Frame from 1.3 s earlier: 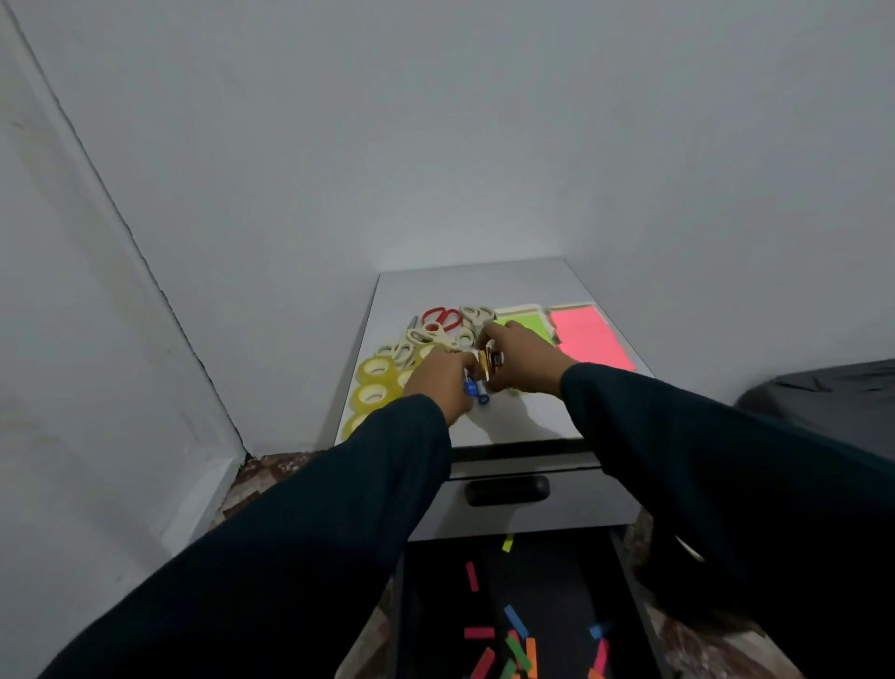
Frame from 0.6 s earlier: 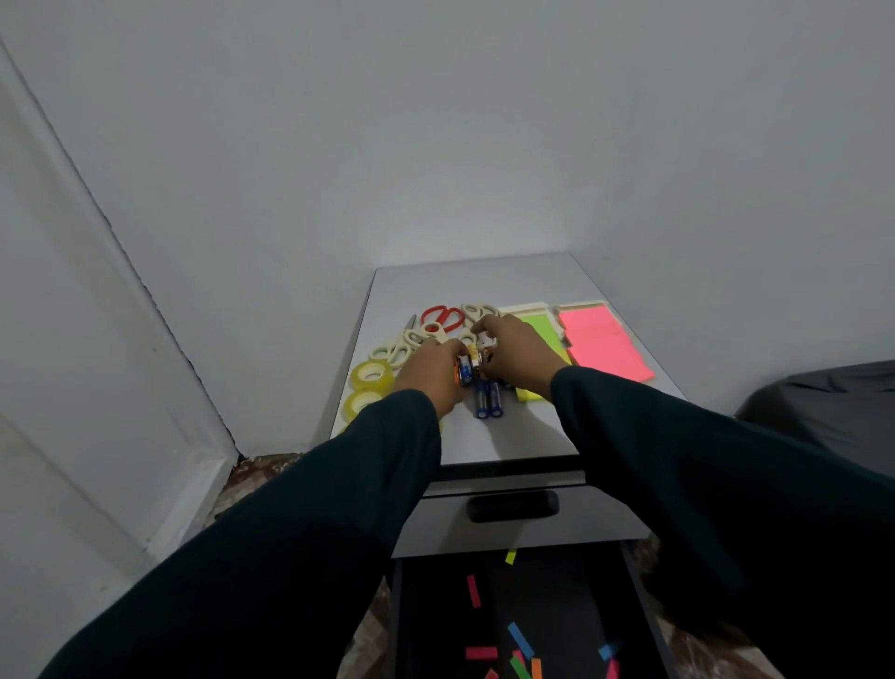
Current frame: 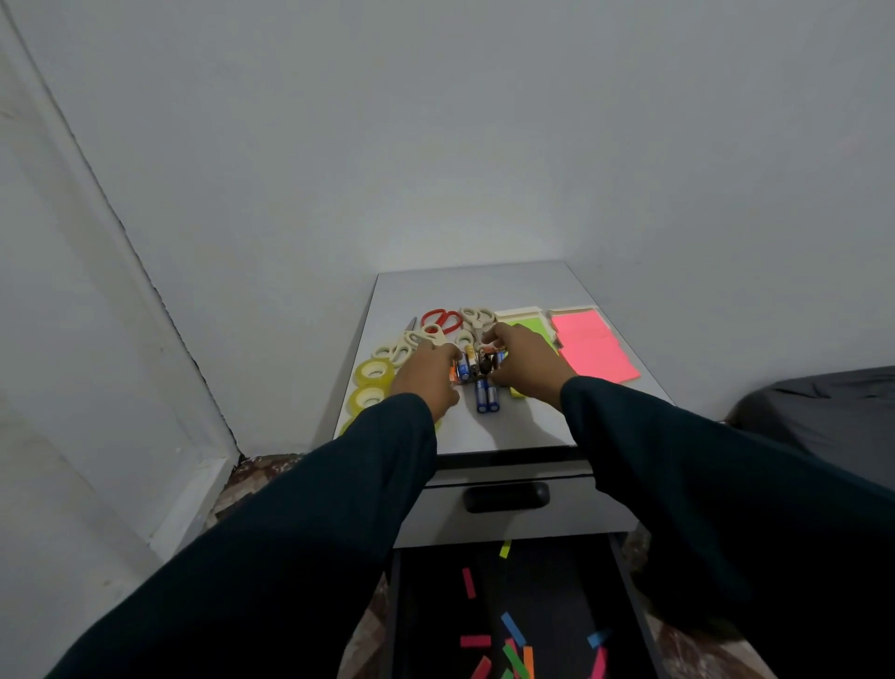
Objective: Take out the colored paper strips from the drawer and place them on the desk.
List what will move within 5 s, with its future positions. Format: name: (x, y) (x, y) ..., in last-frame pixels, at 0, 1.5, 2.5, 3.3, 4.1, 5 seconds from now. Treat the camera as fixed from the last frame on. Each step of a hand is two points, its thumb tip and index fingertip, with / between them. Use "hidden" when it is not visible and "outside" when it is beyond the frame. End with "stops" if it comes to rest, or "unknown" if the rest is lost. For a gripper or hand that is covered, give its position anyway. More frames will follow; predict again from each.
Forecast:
bunch of colored paper strips: (509, 661) (509, 661) outside outside outside (521, 649)
left hand: (451, 388)/(457, 350) outside outside/(490, 658) outside outside (500, 664)/(493, 655)
right hand: (492, 374)/(485, 338) (604, 675)/(587, 624) outside/(502, 634) outside/(516, 664) outside (578, 660)/(579, 649)

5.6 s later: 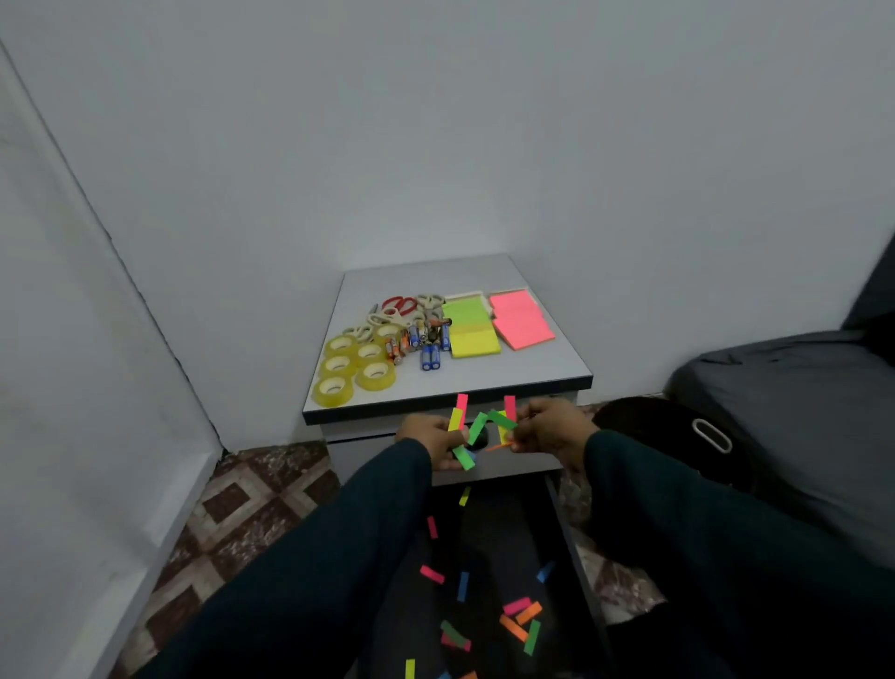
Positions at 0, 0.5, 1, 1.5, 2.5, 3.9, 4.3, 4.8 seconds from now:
bunch of colored paper strips: (481, 427) (488, 346) (500, 358) (488, 368) stops
bunch of colored paper strips: (501, 626) (501, 626) (501, 626) (501, 626) (501, 626) (480, 624) (477, 634) (476, 638)
left hand: (467, 438)/(464, 436) (478, 359)/(467, 357) (459, 349)/(465, 332) (453, 351)/(463, 325) (420, 548)/(415, 551) (469, 644)/(478, 609) (452, 617)/(456, 593) (449, 624)/(449, 621)
right hand: (510, 439)/(515, 426) (510, 356)/(512, 341) (540, 348)/(527, 345) (540, 346)/(528, 341) (524, 550)/(521, 543) (491, 637)/(489, 587) (491, 636)/(486, 594) (495, 632)/(491, 605)

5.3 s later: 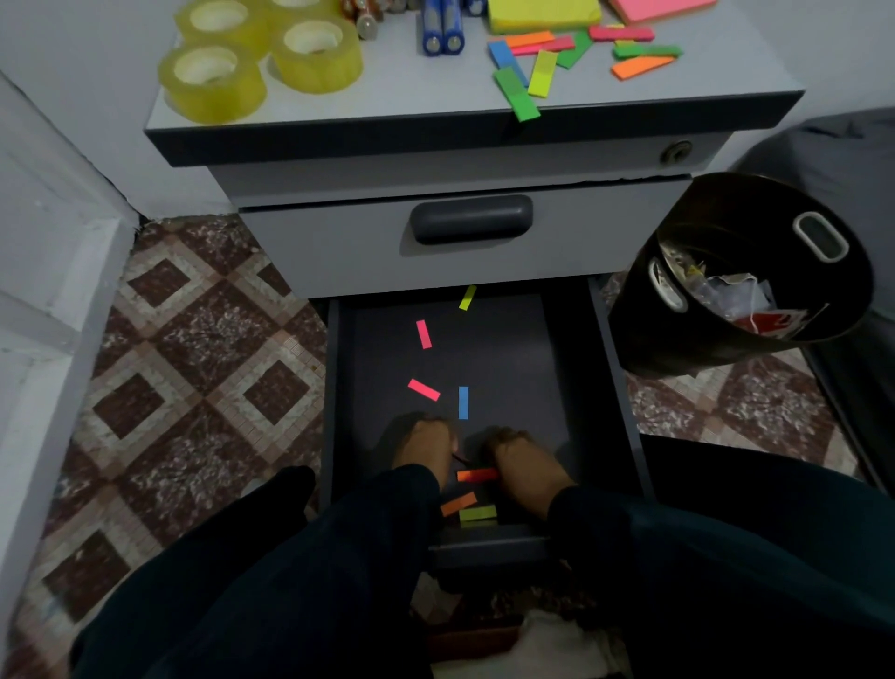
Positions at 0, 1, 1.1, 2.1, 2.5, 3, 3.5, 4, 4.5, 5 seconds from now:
bunch of colored paper strips: (473, 459) (499, 327) (510, 299) (583, 47) (574, 58) stops
bunch of colored paper strips: hidden hidden hidden hidden hidden (450, 416) (450, 416) (450, 416) (448, 408) (450, 436)
left hand: (441, 433)/(443, 435) (447, 335)/(445, 320) (462, 303)/(459, 287) (508, 38)/(538, 3) (519, 17)/outside (458, 103)/(438, 112) (418, 364)/(408, 363) (398, 383)/(415, 333) (400, 376)/(425, 346) (409, 476)/(403, 445)
right hand: (485, 462)/(483, 452) (547, 342)/(549, 333) (555, 312)/(560, 304) (664, 26)/(630, 16) (678, 2)/outside (577, 156)/(569, 161) (517, 388)/(506, 373) (492, 361)/(467, 318) (481, 361)/(455, 320) (486, 458)/(459, 439)

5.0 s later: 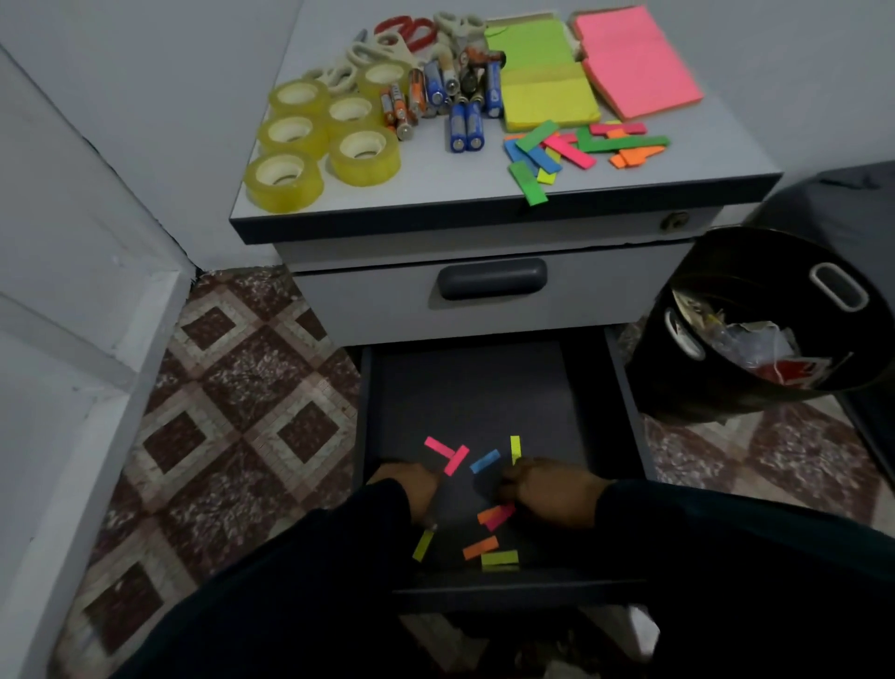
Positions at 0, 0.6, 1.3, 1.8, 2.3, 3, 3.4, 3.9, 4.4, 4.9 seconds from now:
bunch of colored paper strips: (473, 479) (478, 474) (483, 463) (477, 471) (474, 499) (494, 475) (495, 439) (541, 308) (568, 138) (574, 142)
left hand: (433, 517)/(428, 486) (441, 485)/(440, 481) (420, 465)/(425, 451) (468, 502)/(472, 447) (447, 488)/(454, 472) (443, 469)/(447, 466) (451, 447)/(463, 435) (513, 319)/(524, 299) (534, 145)/(551, 121) (513, 125)/(548, 73)
right hand: (508, 501)/(482, 481) (509, 478)/(502, 430) (533, 452)/(530, 440) (485, 511)/(486, 436) (492, 504)/(474, 472) (527, 475)/(522, 469) (531, 443)/(532, 432) (570, 312)/(565, 303) (611, 103)/(591, 90) (648, 52)/(619, 54)

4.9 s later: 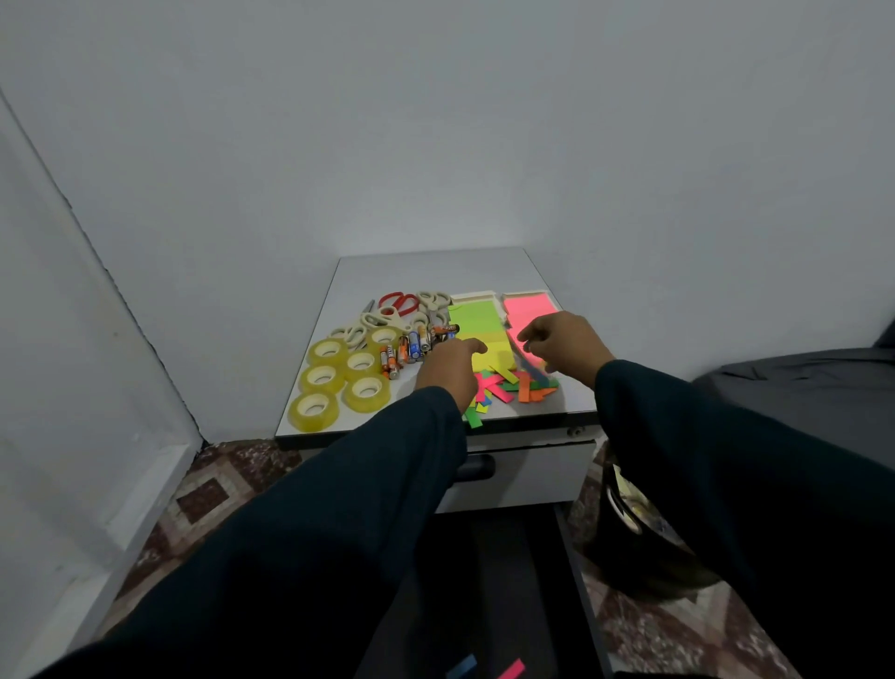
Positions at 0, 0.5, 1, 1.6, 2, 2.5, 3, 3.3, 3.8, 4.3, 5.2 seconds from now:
bunch of blue, orange and pink paper strips: (487, 669) (487, 669) (487, 669) (487, 669) outside outside outside outside (469, 674) (470, 589) (485, 385)
left hand: (461, 374)/(481, 344) (441, 374)/(461, 347) (459, 496)/(462, 486) outside outside outside (457, 677)/(458, 657) (457, 678)/(457, 663) outside/(446, 674) (438, 615)/(437, 606) (449, 402)/(454, 392)
right hand: (535, 339)/(521, 335) (550, 349)/(527, 335) (507, 483)/(495, 484) outside/(506, 673) (506, 670)/(491, 635) outside/(501, 665) outside/(477, 676) outside/(485, 678) outside/(503, 670) (507, 588)/(500, 573) (524, 386)/(511, 373)

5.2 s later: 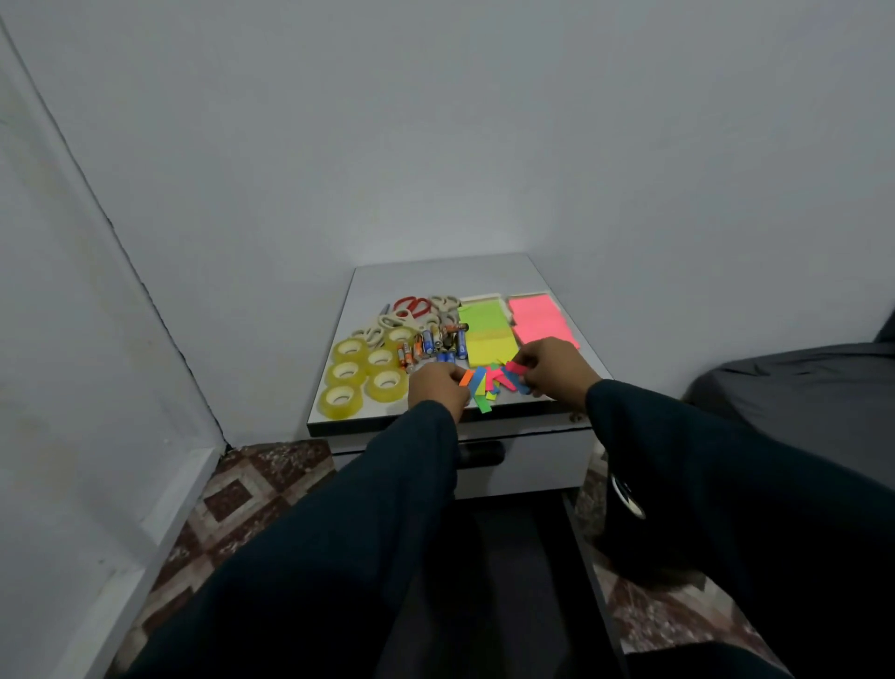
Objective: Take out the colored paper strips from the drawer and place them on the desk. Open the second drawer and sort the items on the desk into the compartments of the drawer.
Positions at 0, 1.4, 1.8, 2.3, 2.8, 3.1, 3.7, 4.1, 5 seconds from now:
gray drawer with dark interior: (494, 605) (494, 605) (494, 605) (485, 615) (487, 607) (487, 586) (477, 549) (475, 531) (466, 513)
left hand: (461, 390)/(465, 382) (458, 554)/(453, 543) outside/(431, 672) outside outside outside/(407, 665) (403, 588)/(389, 538) (364, 534)/(366, 554) (309, 501)/(355, 538)
right hand: (529, 375)/(517, 365) (525, 556)/(510, 537) outside/(528, 674) outside outside outside/(544, 653) (536, 573)/(530, 548) (522, 514)/(525, 523) (488, 493)/(470, 458)

